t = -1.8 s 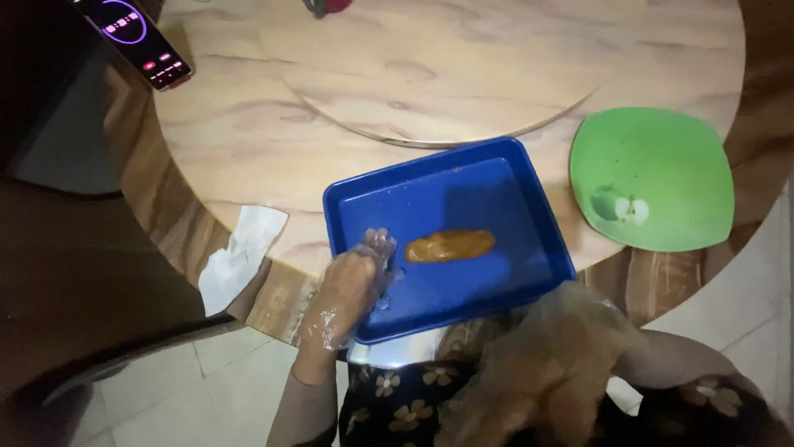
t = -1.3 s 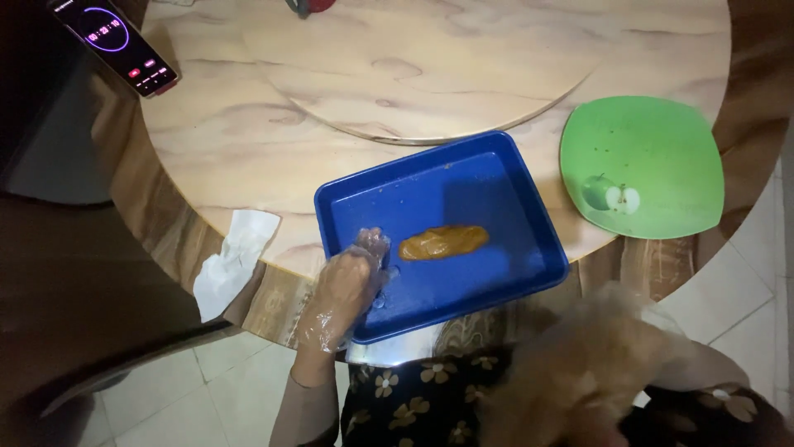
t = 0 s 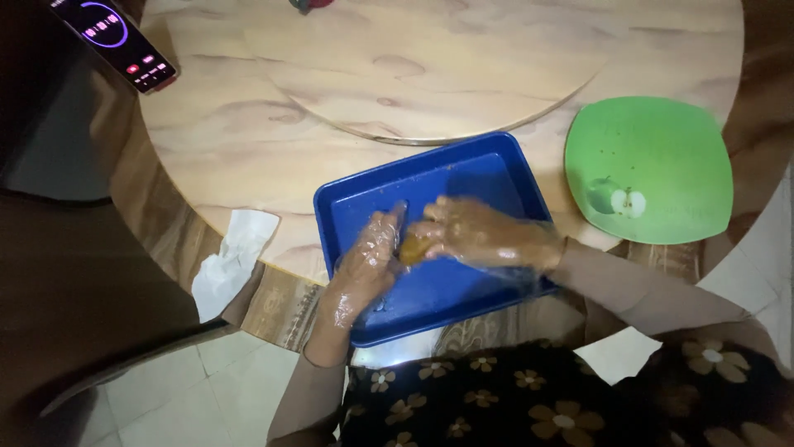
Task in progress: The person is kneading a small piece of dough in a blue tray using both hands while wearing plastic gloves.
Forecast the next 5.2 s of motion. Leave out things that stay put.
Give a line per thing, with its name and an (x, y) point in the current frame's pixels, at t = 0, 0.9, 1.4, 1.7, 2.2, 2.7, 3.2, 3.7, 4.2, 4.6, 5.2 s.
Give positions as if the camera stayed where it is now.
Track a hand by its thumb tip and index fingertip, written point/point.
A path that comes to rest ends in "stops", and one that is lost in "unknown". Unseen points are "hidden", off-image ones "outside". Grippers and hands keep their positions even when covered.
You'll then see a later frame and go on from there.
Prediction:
small piece of brown dough: (428, 242) (430, 235) hidden hidden hidden (431, 225) (430, 225) (429, 225) hidden hidden hidden
left hand: (402, 273)/(404, 206) (400, 285)/(379, 195) (400, 284)/(380, 197) (398, 285)/(379, 198) (403, 286)/(379, 196) (401, 286)/(379, 196) (405, 285)/(380, 200) (402, 287)/(380, 202) (408, 289)/(381, 200) (401, 283)/(382, 201) (403, 283)/(382, 198)
right hand: (422, 256)/(406, 232) (420, 241)/(394, 217) (413, 246)/(415, 233) (407, 264)/(413, 229) (418, 260)/(418, 223) (406, 230)/(427, 231) (417, 274)/(423, 231) (401, 242)/(415, 223) (420, 279)/(414, 232) (407, 235)/(420, 226) (433, 256)/(411, 222)

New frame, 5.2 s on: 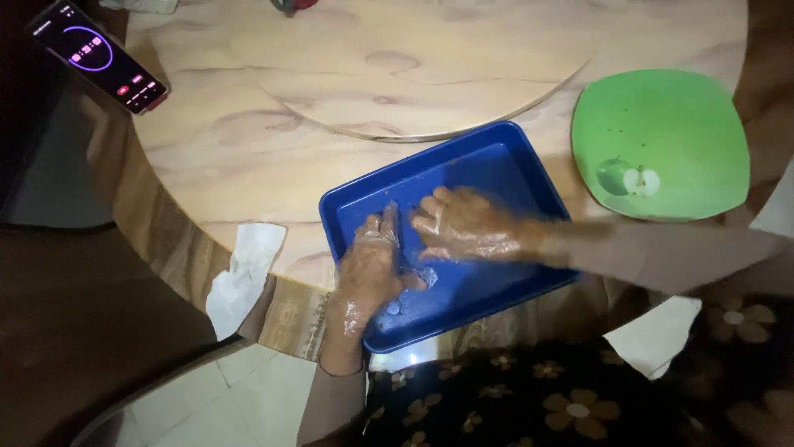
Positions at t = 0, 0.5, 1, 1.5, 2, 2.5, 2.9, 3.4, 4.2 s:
small piece of brown dough: hidden (442, 223) (435, 231) (428, 238) (419, 242) (418, 230) (420, 238) (446, 233) (481, 216)
left hand: (419, 286)/(389, 201) (419, 286)/(393, 200) (414, 277)/(388, 196) (407, 273)/(383, 192) (391, 270)/(369, 186) (408, 268)/(376, 188) (403, 267)/(377, 189) (412, 275)/(387, 190) (484, 231)/(465, 206)
right hand: (446, 254)/(420, 222) (418, 243)/(400, 214) (410, 262)/(424, 233) (418, 280)/(420, 248) (418, 280)/(414, 243) (420, 245)/(396, 211) (413, 253)/(415, 233) (434, 221)/(443, 211) (473, 186)/(466, 185)

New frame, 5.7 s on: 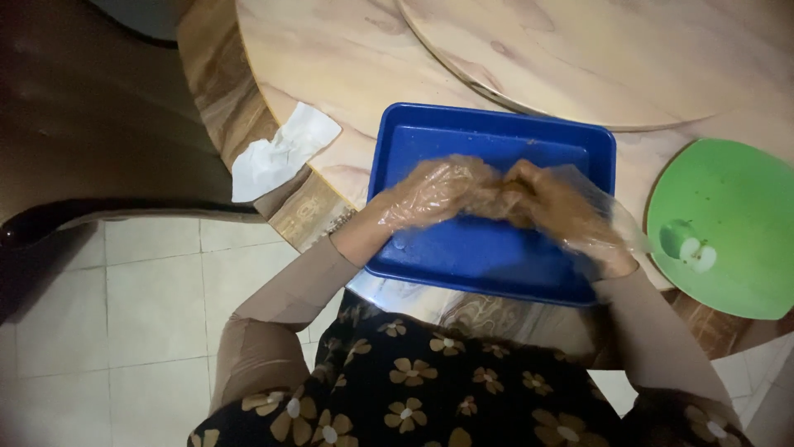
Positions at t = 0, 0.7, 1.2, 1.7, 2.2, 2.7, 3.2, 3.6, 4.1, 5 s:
small piece of brown dough: (499, 201) (494, 211) (496, 209) (497, 207) (501, 220) (494, 219) (489, 213) (493, 213) (480, 211) (457, 207)
left hand: (480, 194)/(480, 191) (481, 218)/(475, 206) (476, 233)/(478, 197) (478, 212)/(473, 214) (484, 255)/(469, 213) (502, 222)/(480, 221) (489, 209)/(477, 217) (489, 234)/(476, 212) (486, 210)/(476, 208) (446, 218)/(446, 210)
right hand: (502, 201)/(503, 187) (519, 219)/(516, 206) (510, 242)/(512, 199) (512, 221)/(517, 206) (510, 275)/(504, 201) (484, 240)/(468, 197) (490, 208)/(501, 202) (513, 223)/(515, 189) (473, 214)/(486, 203) (456, 223)/(469, 202)

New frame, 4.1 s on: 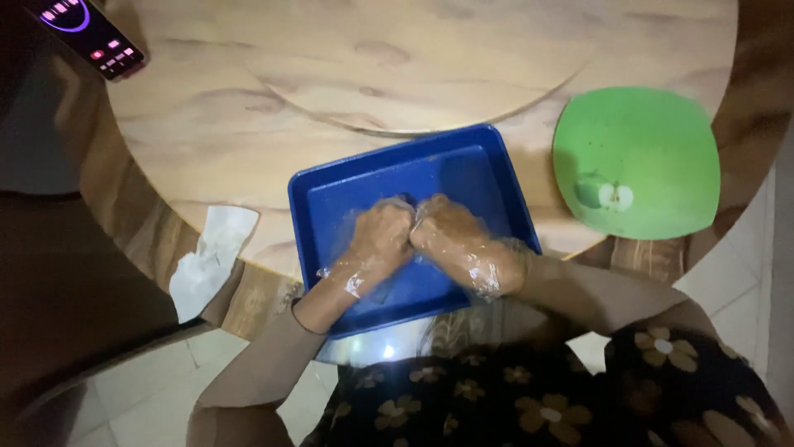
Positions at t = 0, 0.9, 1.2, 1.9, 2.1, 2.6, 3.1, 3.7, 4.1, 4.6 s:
small piece of brown dough: (404, 244) (387, 245) (385, 236) (423, 235) (424, 231) (414, 238) (419, 232) (380, 249) (375, 240) (392, 236)
left hand: (416, 235)/(408, 236) (378, 260)/(377, 252) (375, 270)/(374, 245) (423, 260)/(412, 234) (415, 227)/(413, 211) (392, 240)/(393, 231) (398, 244)/(397, 240) (358, 254)/(366, 242) (358, 248)/(364, 239) (363, 247)/(365, 243)
right hand: (410, 240)/(421, 225) (394, 258)/(398, 234) (387, 251)/(387, 229) (440, 248)/(432, 230) (436, 241)/(438, 237) (437, 253)/(411, 208) (444, 228)/(440, 212) (401, 278)/(380, 233) (373, 250)/(370, 224) (384, 252)/(371, 211)

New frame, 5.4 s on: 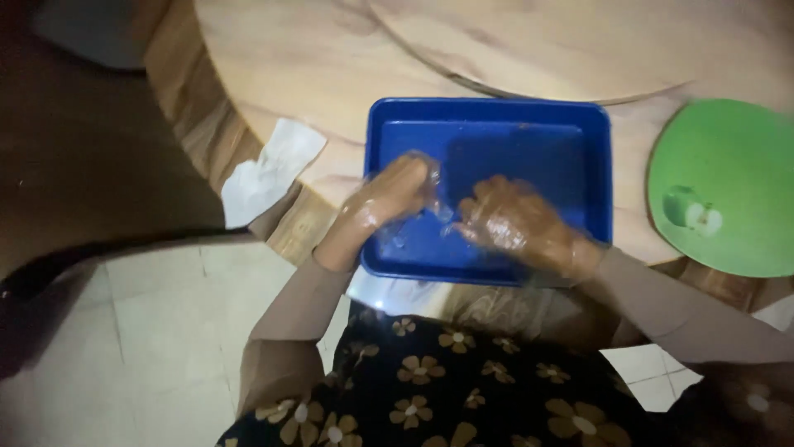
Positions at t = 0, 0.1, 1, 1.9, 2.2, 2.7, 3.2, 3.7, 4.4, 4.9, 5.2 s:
small piece of brown dough: hidden hidden (476, 191) (499, 195) (508, 197) (489, 211) (465, 204) (469, 195) (487, 202) stops
left hand: (424, 199)/(432, 186) (423, 199)/(433, 186) (429, 204)/(437, 175) (424, 196)/(434, 177) (488, 231)/(467, 211) (539, 226)/(550, 238) (433, 175)/(414, 177) (411, 180)/(415, 164) (410, 181)/(411, 168) (413, 186)/(418, 159) (415, 186)/(422, 158)
right hand: (457, 244)/(467, 217) (456, 226)/(475, 217) (451, 234)/(460, 197) (467, 212)/(472, 167) (607, 125)/(606, 113) (606, 109)/(579, 90) (450, 246)/(439, 183) (442, 213)/(449, 208) (516, 146)/(508, 138) (513, 152)/(511, 158) (499, 187)/(486, 190)

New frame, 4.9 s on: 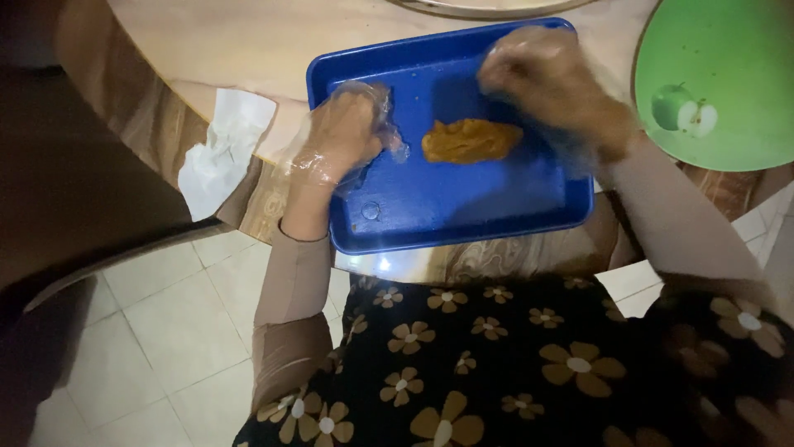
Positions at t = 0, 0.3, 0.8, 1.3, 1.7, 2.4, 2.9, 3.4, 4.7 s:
small piece of brown dough: (471, 140) (471, 140) (471, 140) (471, 140) (471, 140) (436, 138) (448, 148) (463, 162) (410, 132)
left hand: (383, 139)/(383, 107) (384, 139)/(386, 106) (391, 170)/(382, 122) (388, 170)/(379, 123) (392, 164)/(383, 109) (388, 152)/(385, 111) (384, 147)/(387, 99) (464, 197)/(465, 135) (379, 172)/(364, 121)
right hand: (484, 79)/(482, 86) (473, 122)/(460, 128) (421, 89)/(412, 76) (417, 77)/(414, 63) (451, 94)/(455, 106) (422, 171)/(427, 131) (406, 167)/(421, 148) (445, 179)/(431, 141) (394, 154)/(381, 132)

